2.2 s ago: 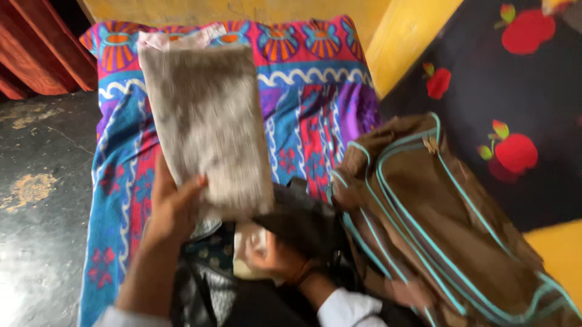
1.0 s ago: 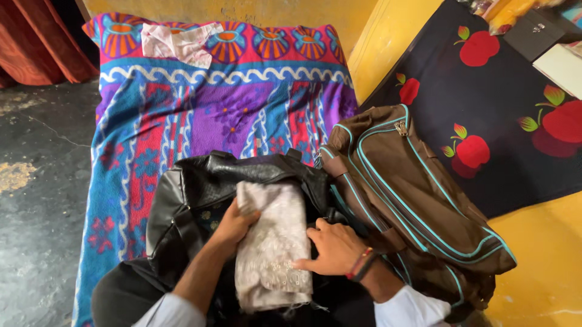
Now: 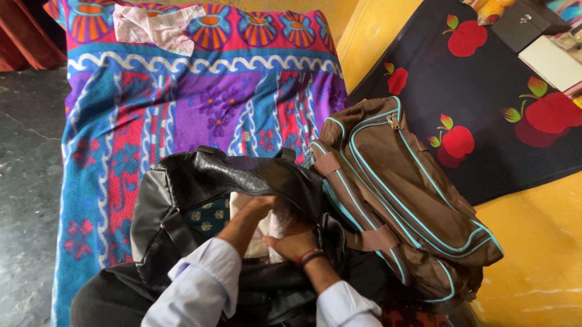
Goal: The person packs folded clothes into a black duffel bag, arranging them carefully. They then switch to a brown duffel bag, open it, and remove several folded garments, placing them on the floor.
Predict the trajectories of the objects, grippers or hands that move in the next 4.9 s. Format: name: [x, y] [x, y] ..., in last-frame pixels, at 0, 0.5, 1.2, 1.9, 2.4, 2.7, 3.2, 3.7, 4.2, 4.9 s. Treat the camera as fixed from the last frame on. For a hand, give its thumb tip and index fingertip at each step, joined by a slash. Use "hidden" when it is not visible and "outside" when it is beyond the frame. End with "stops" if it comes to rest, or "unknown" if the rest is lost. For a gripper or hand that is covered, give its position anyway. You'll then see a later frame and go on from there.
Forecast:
folded beige embroidered cloth: [277, 227] [288, 238] [285, 221] [284, 245] [284, 227] [279, 234] hidden hidden hidden hidden
black leather duffel bag: [235, 225] [235, 225] [235, 225] [235, 225] [235, 225] [244, 231] [236, 230] [195, 220] stops
left hand: [283, 189]/[284, 183] [280, 191]/[279, 183] [303, 272]/[308, 239] [266, 234]/[253, 198] [240, 239]/[235, 209] [185, 245]/[172, 219] [124, 215]/[123, 203] [78, 188]/[78, 166] [228, 241]/[224, 217] [297, 232]/[292, 215]
right hand: [266, 236]/[289, 200] [277, 206]/[293, 192] [277, 200]/[289, 203] [264, 203]/[271, 186] [264, 199]/[268, 181] [270, 254]/[286, 226] [308, 222]/[323, 205] [277, 217]/[289, 208] [300, 216]/[304, 205] [300, 225]/[301, 199]

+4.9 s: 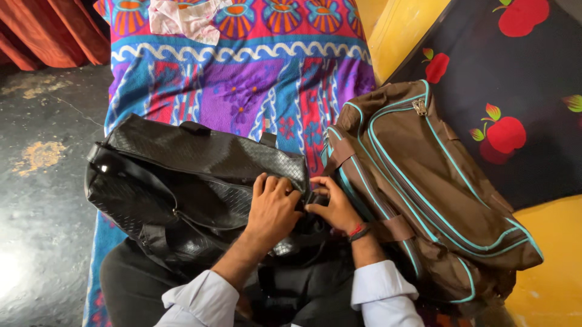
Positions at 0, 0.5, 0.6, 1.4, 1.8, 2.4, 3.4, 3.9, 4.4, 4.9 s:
black leather duffel bag: [205, 193] [202, 194] [202, 194] [207, 201] [213, 197] [206, 193] [209, 178] stops
left hand: [300, 215]/[297, 197] [295, 194]/[291, 192] [291, 193]/[284, 189] [95, 143]/[70, 135] [105, 147]/[86, 131] [274, 249]/[270, 216] [255, 238]/[254, 223] [252, 233]/[252, 221] [250, 234]/[252, 223] [261, 244]/[260, 224]
right hand: [308, 209]/[310, 184] [309, 198]/[315, 185] [307, 199]/[315, 186] [311, 198]/[317, 186] [311, 201]/[315, 188] [311, 204]/[318, 191] [309, 216]/[314, 205] [310, 218]/[316, 206] [308, 215]/[314, 202] [307, 213]/[315, 201]

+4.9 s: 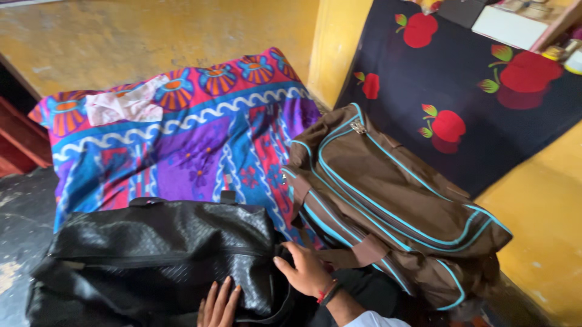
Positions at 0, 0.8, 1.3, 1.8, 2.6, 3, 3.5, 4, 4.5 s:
black leather duffel bag: [159, 259] [167, 270] [189, 275] [205, 283] [73, 123] [105, 126] stops
left hand: [242, 306]/[236, 285] [184, 320]/[160, 298] [85, 267]/[51, 284] [91, 314]/[88, 311] [9, 221]/[33, 211] [127, 193]/[129, 197] [251, 254]/[251, 254] [313, 149]/[295, 134] [320, 148]/[311, 151]
right hand: [275, 259]/[281, 244] [273, 261]/[281, 242] [253, 269]/[270, 255] [287, 282]/[281, 256] [40, 20]/outside [200, 208]/[199, 195] [420, 238]/[435, 228] [484, 248]/[497, 239] [478, 245]/[471, 245]

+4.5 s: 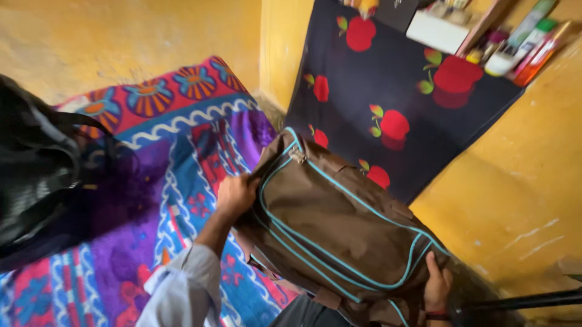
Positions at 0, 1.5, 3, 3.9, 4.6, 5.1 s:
brown duffel bag with turquoise trim: [338, 232] [160, 278] [115, 325] stops
left hand: [257, 178]/[249, 181] outside outside outside outside outside
right hand: [431, 253]/[425, 251] [237, 194]/[250, 187] [195, 317]/[189, 304] [200, 318]/[197, 304] [189, 323]/[187, 316] [193, 325]/[192, 316]

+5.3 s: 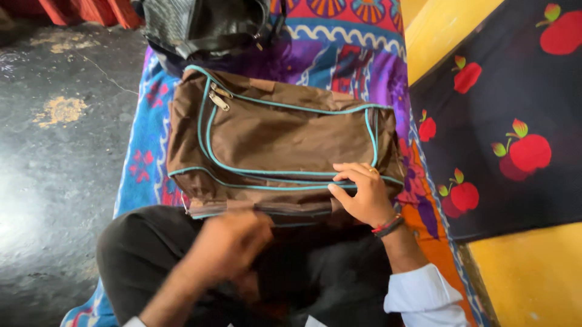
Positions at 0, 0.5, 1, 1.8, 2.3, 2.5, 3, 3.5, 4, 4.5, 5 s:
brown duffel bag with turquoise trim: [286, 145] [286, 145] [284, 150] [285, 157] [291, 159] [294, 164] [287, 157] [295, 161] [265, 136] [237, 136] [234, 157]
left hand: [264, 235]/[261, 228] [201, 113]/[196, 98] [215, 90]/[216, 73] [212, 80]/[204, 82] [213, 83]/[203, 78] [233, 114]/[226, 82] [246, 171]/[266, 135] [207, 135]/[190, 150] [135, 113]/[143, 134] [135, 126]/[112, 115] [185, 178]/[194, 143]
right hand: [330, 184]/[336, 176] [222, 116]/[222, 102] [225, 101]/[227, 104] [350, 187]/[345, 183] [406, 153]/[405, 148] [401, 134]/[403, 131] [388, 108]/[394, 101] [396, 177]/[404, 168] [389, 159]/[391, 142] [357, 178]/[358, 150] [342, 194]/[346, 179]

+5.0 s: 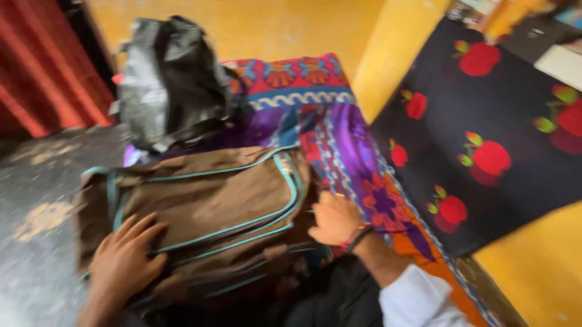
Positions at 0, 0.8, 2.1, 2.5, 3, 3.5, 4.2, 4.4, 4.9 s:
brown duffel bag with turquoise trim: [202, 223] [200, 195] [197, 202] [193, 205] [198, 213] [196, 199] [187, 206] [191, 208] [196, 212]
left hand: [160, 258]/[162, 221] [176, 152]/[167, 115] [150, 155]/[134, 140] [128, 175]/[121, 143] [108, 162]/[114, 161] [122, 159]/[123, 142] [232, 134]/[230, 132] [230, 128]/[227, 128] [213, 149]/[213, 128]
right hand: [311, 225]/[312, 209] [245, 106]/[257, 82] [229, 139]/[230, 118] [259, 152]/[251, 127] [258, 143]/[249, 143] [253, 136]/[254, 117] [264, 125]/[263, 123] [268, 130]/[264, 126] [269, 120]/[273, 124]

